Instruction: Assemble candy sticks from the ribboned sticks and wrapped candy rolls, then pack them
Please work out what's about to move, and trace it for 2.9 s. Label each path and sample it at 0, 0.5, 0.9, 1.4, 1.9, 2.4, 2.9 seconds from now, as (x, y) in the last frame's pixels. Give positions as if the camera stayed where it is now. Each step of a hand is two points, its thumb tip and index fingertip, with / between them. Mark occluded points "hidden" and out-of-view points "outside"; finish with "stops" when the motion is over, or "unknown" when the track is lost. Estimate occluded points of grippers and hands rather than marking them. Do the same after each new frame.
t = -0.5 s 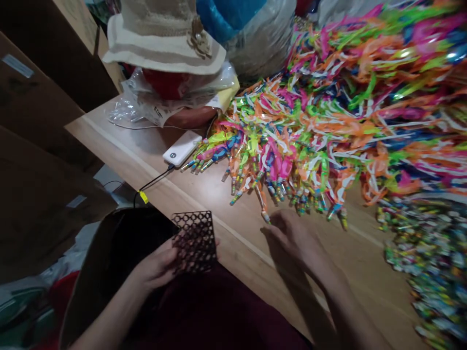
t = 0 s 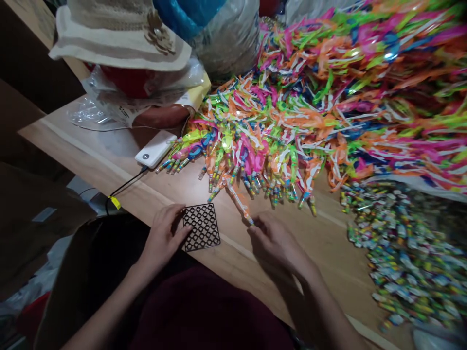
black plastic grid holder: (200, 227) (205, 227) (198, 232) (212, 225) (208, 226) (211, 217) (211, 229)
orange ribboned candy stick: (239, 202) (235, 206) (201, 192) (184, 211) (184, 211) (174, 218) (169, 213)
pink ribboned candy stick: hidden hidden hidden (238, 165) (241, 200) (186, 216) (183, 216)
left hand: (189, 224)/(185, 209) (195, 218)/(194, 203) (194, 220)/(194, 204) (195, 219)/(196, 209) (190, 212)/(197, 210) (190, 217)/(198, 217) (189, 215)/(196, 214)
right hand: (253, 227)/(251, 228) (209, 220)/(209, 219) (200, 212)/(194, 210) (232, 186)/(233, 184) (216, 214)/(213, 218) (202, 220)/(194, 222) (219, 193)/(220, 194)

